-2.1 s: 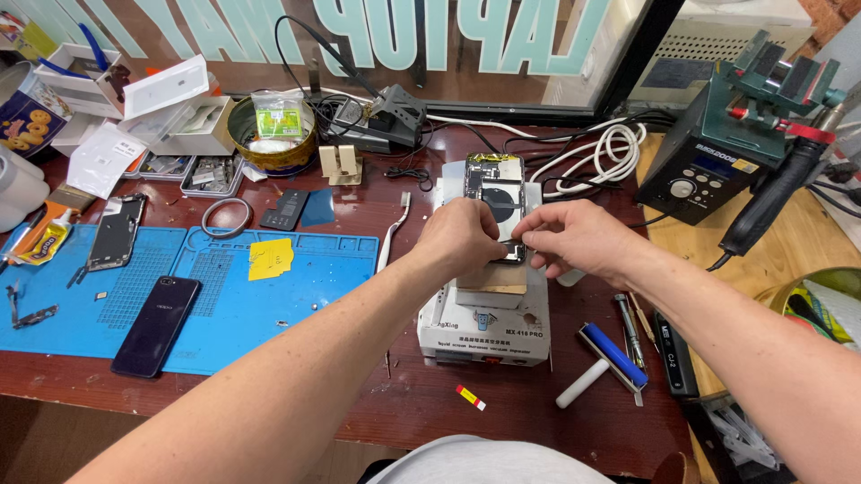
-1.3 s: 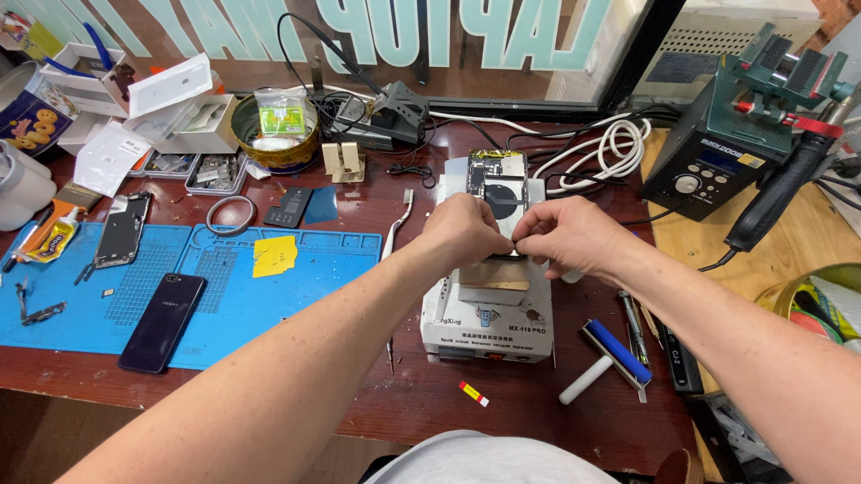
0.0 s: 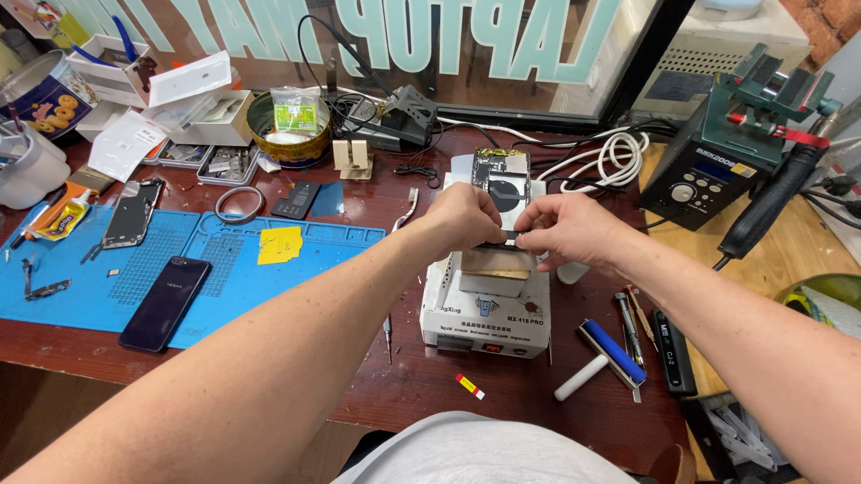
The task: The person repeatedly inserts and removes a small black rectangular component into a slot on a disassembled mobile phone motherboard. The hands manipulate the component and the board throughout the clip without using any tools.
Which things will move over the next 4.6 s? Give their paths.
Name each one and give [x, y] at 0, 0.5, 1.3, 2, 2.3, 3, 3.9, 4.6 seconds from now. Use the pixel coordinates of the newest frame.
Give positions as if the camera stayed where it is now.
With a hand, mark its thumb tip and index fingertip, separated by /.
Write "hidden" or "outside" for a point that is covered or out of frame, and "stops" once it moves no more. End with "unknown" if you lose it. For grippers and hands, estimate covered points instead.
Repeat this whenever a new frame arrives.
right hand: [518, 244]/[517, 240] [526, 224]/[517, 231] [522, 238]/[519, 237] [518, 238]/[518, 232] [520, 233]/[522, 233] [577, 230]/[575, 199] [528, 244]/[523, 233] [523, 236]/[524, 237]

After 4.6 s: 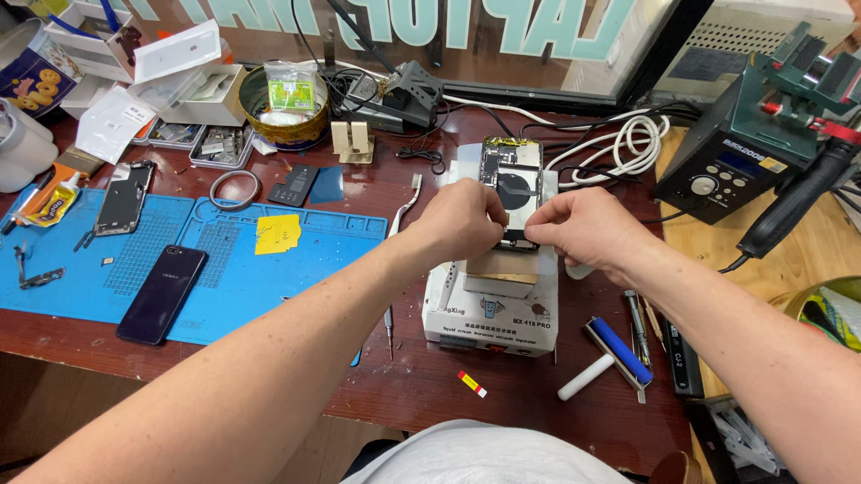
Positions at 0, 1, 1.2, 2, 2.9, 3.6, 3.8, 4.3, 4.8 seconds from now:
left hand: [493, 231]/[500, 226] [487, 226]/[486, 226] [489, 224]/[486, 224] [495, 228]/[499, 222] [507, 238]/[500, 227] stops

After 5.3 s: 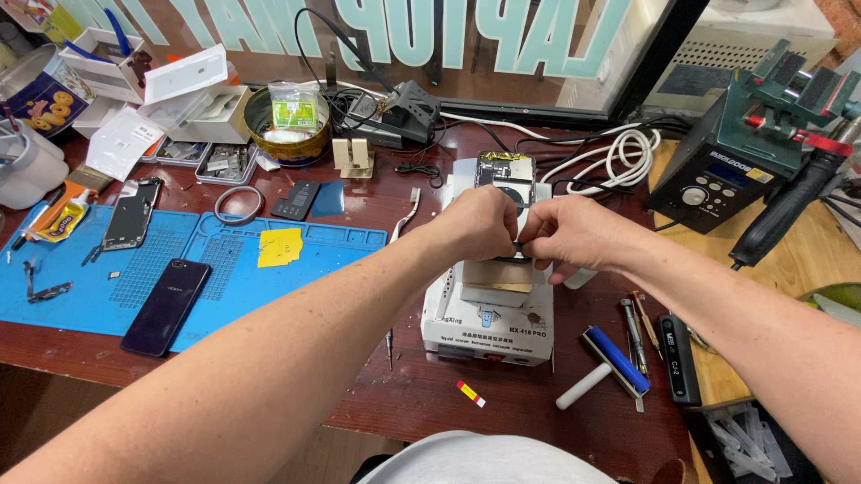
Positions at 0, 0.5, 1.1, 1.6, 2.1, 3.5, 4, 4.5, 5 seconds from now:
right hand: [530, 254]/[525, 249] [527, 251]/[523, 245] [526, 252]/[525, 251] [524, 253]/[525, 248] [546, 233]/[534, 227] [527, 260]/[525, 240] [526, 256]/[534, 249] [528, 254]/[523, 224] [542, 252]/[535, 224]

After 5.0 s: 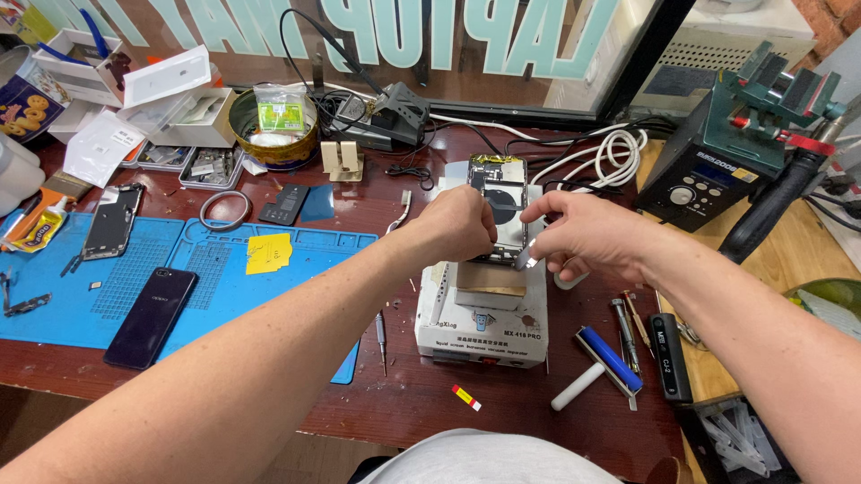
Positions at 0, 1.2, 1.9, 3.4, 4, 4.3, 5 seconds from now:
small black rectangular phone component: [522, 257] [529, 230] [511, 243] [503, 242] [501, 244] [503, 242] [509, 246]
left hand: [484, 246]/[488, 245] [493, 245]/[495, 242] [496, 230]/[499, 224] [489, 255]/[497, 225] [487, 254]/[492, 240] [490, 252]/[494, 239] [490, 255]/[503, 249]
right hand: [533, 254]/[525, 227] [543, 236]/[540, 231] [525, 244]/[524, 244] stops

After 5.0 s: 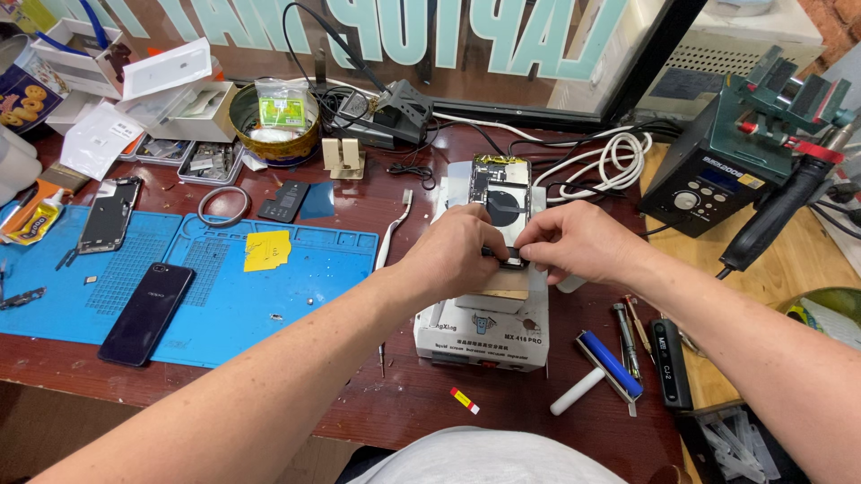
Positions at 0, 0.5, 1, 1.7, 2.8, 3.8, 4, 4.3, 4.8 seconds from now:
small black rectangular phone component: [509, 255] [510, 256] [516, 258] [504, 254] [512, 258] [511, 254] [533, 221] [548, 246] [508, 290]
left hand: [489, 264]/[503, 259] [492, 266]/[505, 258] [498, 278]/[507, 268] [491, 269]/[498, 245] [493, 274]/[494, 240] [488, 275]/[483, 255] [487, 277]/[489, 240] [499, 278]/[499, 275] [499, 285]/[499, 283]
right hand: [525, 253]/[519, 255] [522, 251]/[520, 253] [538, 239]/[527, 237] [518, 256]/[527, 233] [528, 257]/[530, 253] [525, 248]/[527, 247] [550, 223]/[546, 233] [568, 258]/[562, 256] [542, 268]/[544, 242]

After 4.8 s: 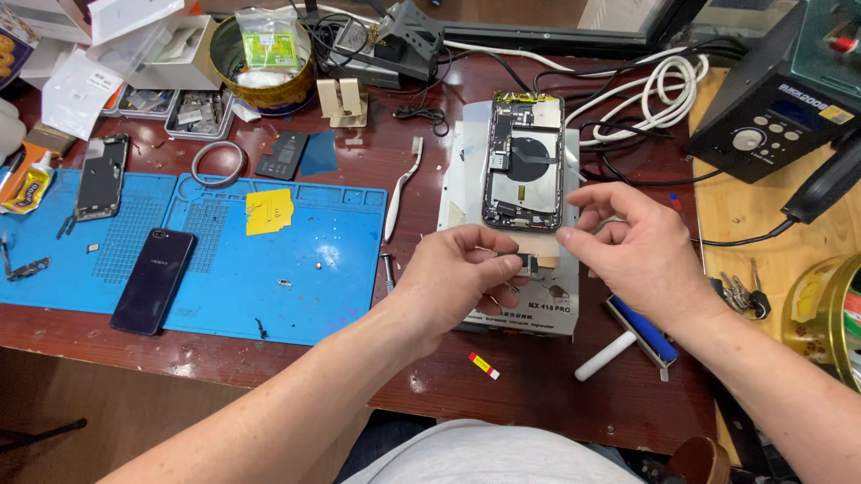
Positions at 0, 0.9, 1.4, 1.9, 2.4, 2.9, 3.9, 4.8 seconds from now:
small black rectangular phone component: [525, 265] [513, 259] [526, 234] [538, 240] [544, 259] [544, 260] [586, 201] [570, 184]
left hand: [515, 260]/[515, 256] [515, 260]/[510, 219] [527, 246]/[521, 231] [534, 254]/[526, 247] [535, 258]/[530, 267] [537, 262]/[534, 266] [514, 209]/[507, 209] [493, 199]/[489, 190]
right hand: [565, 237]/[569, 205] [548, 239]/[541, 226] [555, 239]/[547, 229] [569, 252]/[563, 242] [565, 263]/[552, 262] [563, 265]/[550, 262] [612, 209]/[606, 207] [595, 194]/[589, 193]

